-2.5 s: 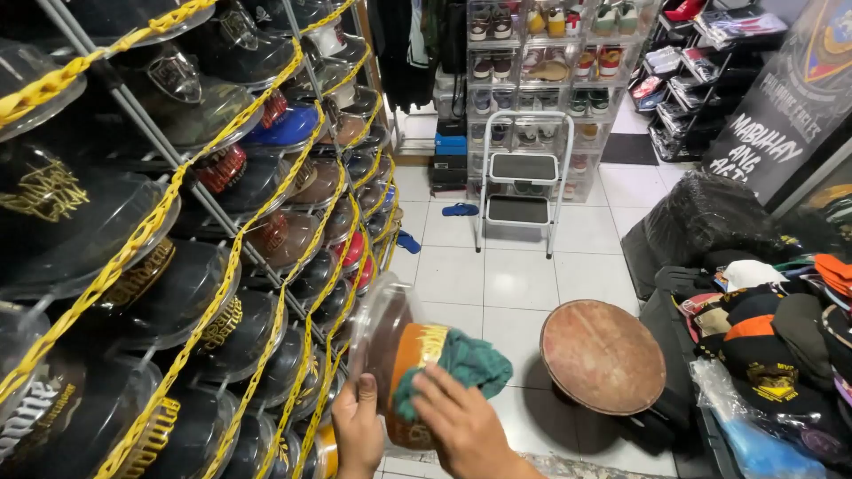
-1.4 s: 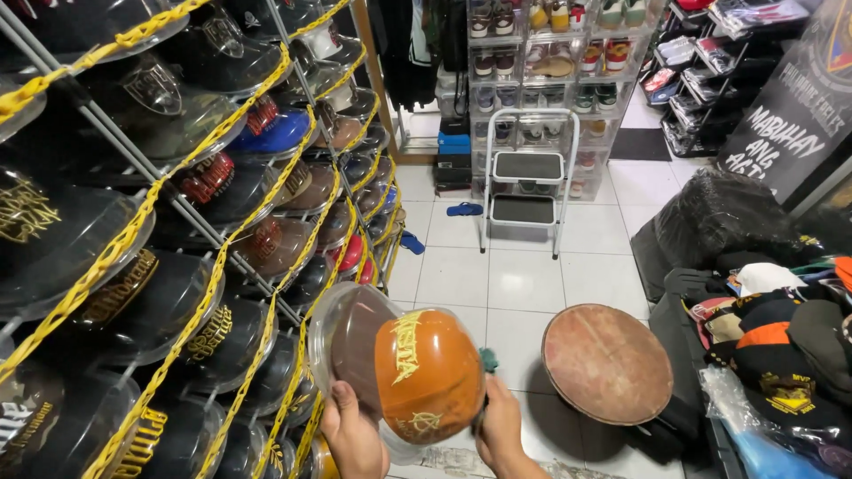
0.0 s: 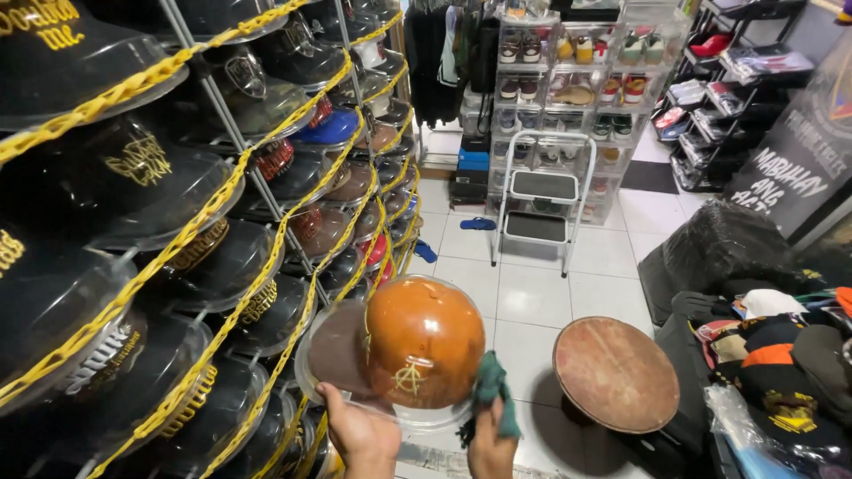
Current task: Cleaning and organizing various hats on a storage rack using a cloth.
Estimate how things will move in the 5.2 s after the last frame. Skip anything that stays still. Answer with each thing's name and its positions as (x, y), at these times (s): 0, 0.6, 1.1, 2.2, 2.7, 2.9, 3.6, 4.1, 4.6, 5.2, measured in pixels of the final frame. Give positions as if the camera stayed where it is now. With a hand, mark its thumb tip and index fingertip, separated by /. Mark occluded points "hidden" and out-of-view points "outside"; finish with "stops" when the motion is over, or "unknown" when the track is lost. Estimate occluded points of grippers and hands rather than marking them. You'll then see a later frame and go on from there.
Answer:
orange and brown cap in clear plastic case: (399, 351) (408, 431) (399, 394) (443, 343) (460, 341) (467, 342) (493, 383) (487, 390) stops
green cleaning cloth: (491, 392) (456, 355) (481, 437) (501, 360) (525, 363) (535, 366) (540, 332) (554, 343) (561, 342) (560, 349)
left hand: (319, 385)/(351, 355) (362, 428)/(377, 388) (337, 400)/(358, 413) (378, 360)/(380, 343) (410, 368)/(428, 368) (419, 369)/(432, 369) (424, 369)/(433, 357) (403, 377)/(422, 362) (402, 371)/(425, 355) (403, 383)/(399, 388)
right hand: (485, 410)/(484, 382) (457, 368)/(452, 379) (469, 469)/(475, 434) (514, 381)/(504, 360) (535, 374)/(526, 369) (543, 377)/(539, 376) (552, 341)/(535, 344) (562, 350)/(550, 354) (559, 344)/(558, 361) (558, 353)/(554, 365)

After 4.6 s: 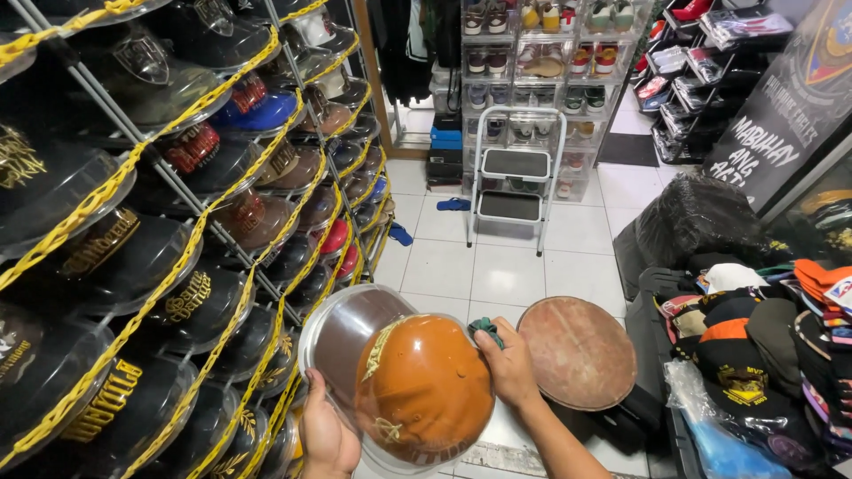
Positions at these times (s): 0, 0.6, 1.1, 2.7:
orange and brown cap in clear plastic case: (402, 378) (405, 384) (370, 384) (357, 454)
green cleaning cloth: (485, 330) (484, 337) (460, 341) (461, 404)
left hand: (308, 368)/(342, 349) (313, 380)/(322, 382) (282, 421)/(292, 394) (241, 450)/(267, 434)
right hand: (481, 332)/(483, 349) (480, 341)/(479, 353) (464, 354)/(450, 351) (464, 404)/(453, 401)

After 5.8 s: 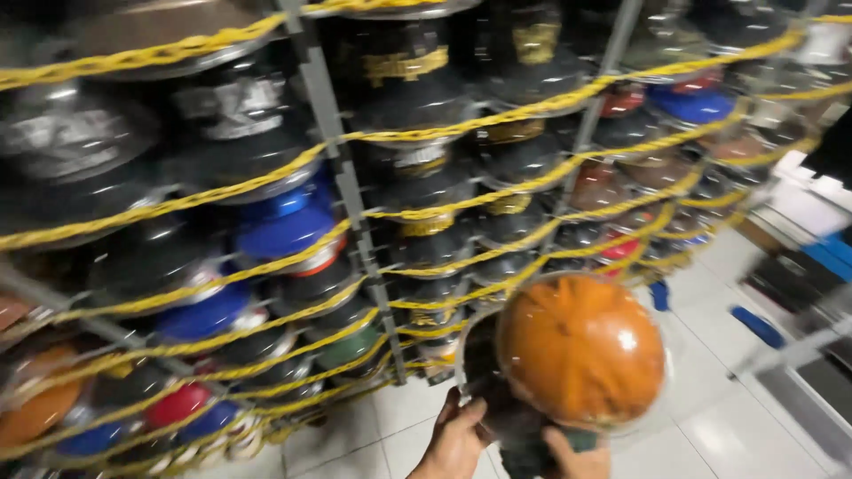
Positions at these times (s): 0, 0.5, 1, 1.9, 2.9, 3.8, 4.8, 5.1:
orange and brown cap in clear plastic case: (566, 362) (388, 356) (91, 457) (68, 373) (64, 374) (64, 374) hidden hidden
green cleaning cloth: (570, 442) (449, 430) (334, 419) (272, 402) (278, 403) (94, 418) (282, 427) (359, 391)
black cap with red lettering in clear plastic case: hidden outside outside outside outside outside (237, 402) (306, 390)
left hand: (479, 397)/(479, 381) (343, 438)/(335, 389) outside (24, 421)/(31, 411) outside outside unknown

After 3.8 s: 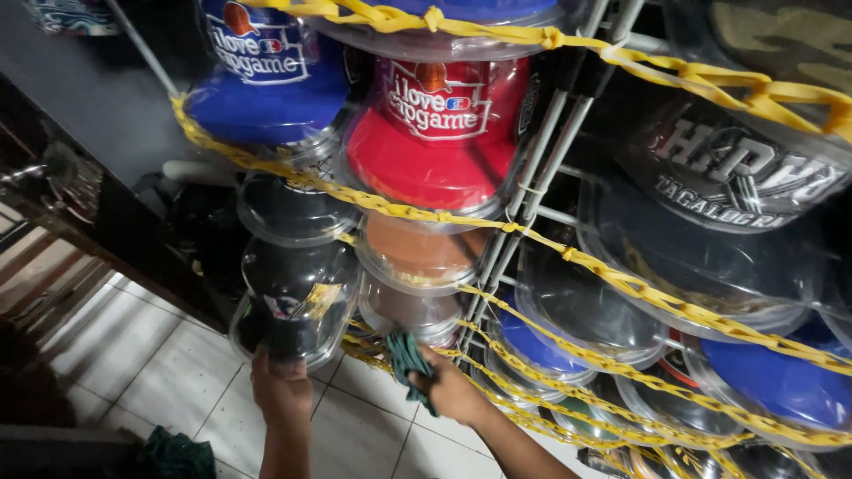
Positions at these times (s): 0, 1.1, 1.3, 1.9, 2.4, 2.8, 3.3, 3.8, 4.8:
green cleaning cloth: (410, 365) outside outside outside outside outside outside outside outside
black cap with red lettering in clear plastic case: (293, 299) (529, 455) outside outside outside outside outside outside outside
right hand: (409, 375)/(401, 350) outside/(535, 468) outside outside outside outside outside outside outside

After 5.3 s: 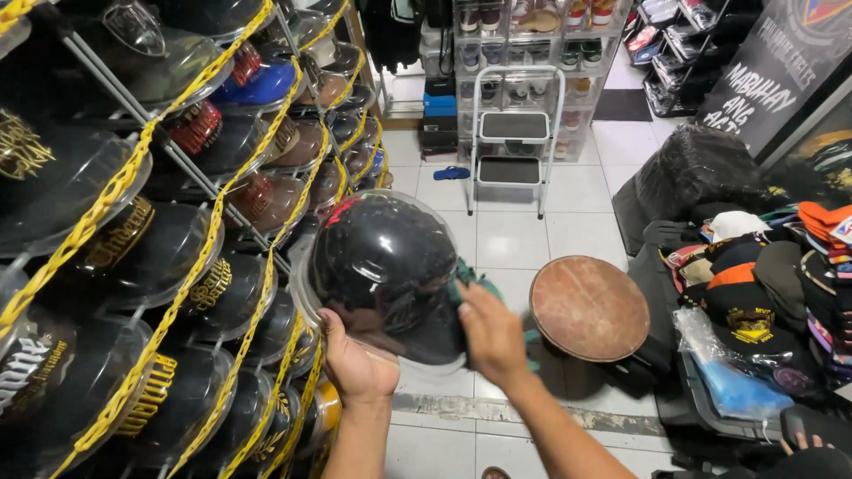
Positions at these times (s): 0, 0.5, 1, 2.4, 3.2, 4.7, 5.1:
green cleaning cloth: (479, 290) (487, 325) hidden (456, 324) (464, 341) hidden hidden
black cap with red lettering in clear plastic case: (386, 279) (390, 275) (435, 342) (406, 320) (404, 320) (451, 344) (456, 341)
left hand: (323, 306)/(346, 273) (324, 313)/(346, 292) (375, 356)/(384, 339) (383, 337)/(382, 321) (375, 340)/(370, 323) (391, 337)/(403, 328) (395, 336)/(397, 327)
right hand: (466, 307)/(459, 285) (483, 354)/(491, 329) (484, 283)/(463, 300) (462, 344)/(455, 326) (478, 350)/(467, 341) (516, 276)/(514, 301) (520, 273)/(520, 297)

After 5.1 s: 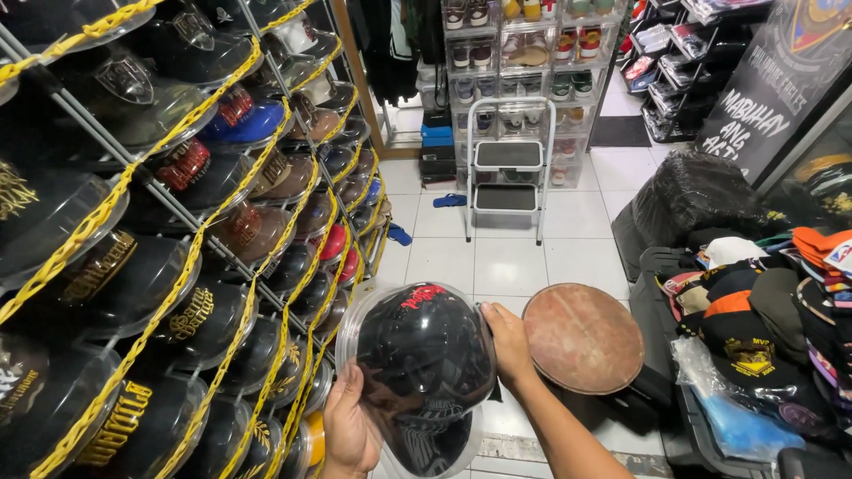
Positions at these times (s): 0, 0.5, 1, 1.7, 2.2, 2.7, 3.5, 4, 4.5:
green cleaning cloth: hidden (484, 323) (440, 266) (414, 292) (443, 303) (470, 426) (469, 279) (384, 400) (481, 337)
black cap with red lettering in clear plastic case: (419, 373) (391, 344) (428, 356) (432, 400) (430, 404) (383, 337) (397, 299) (394, 309) (403, 311)
left hand: (357, 368)/(362, 358) (354, 357)/(359, 349) (384, 368)/(390, 356) (394, 397)/(404, 372) (356, 378)/(376, 359) (295, 335)/(341, 319) (379, 374)/(367, 339) (342, 370)/(373, 349) (342, 371)/(372, 340)
right hand: (486, 303)/(486, 329) (441, 391)/(437, 371) (445, 261)/(441, 276) (398, 322)/(407, 287) (447, 298)/(454, 323) (458, 344)/(442, 349) (473, 285)/(445, 275) (405, 423)/(391, 411) (475, 347)/(468, 344)

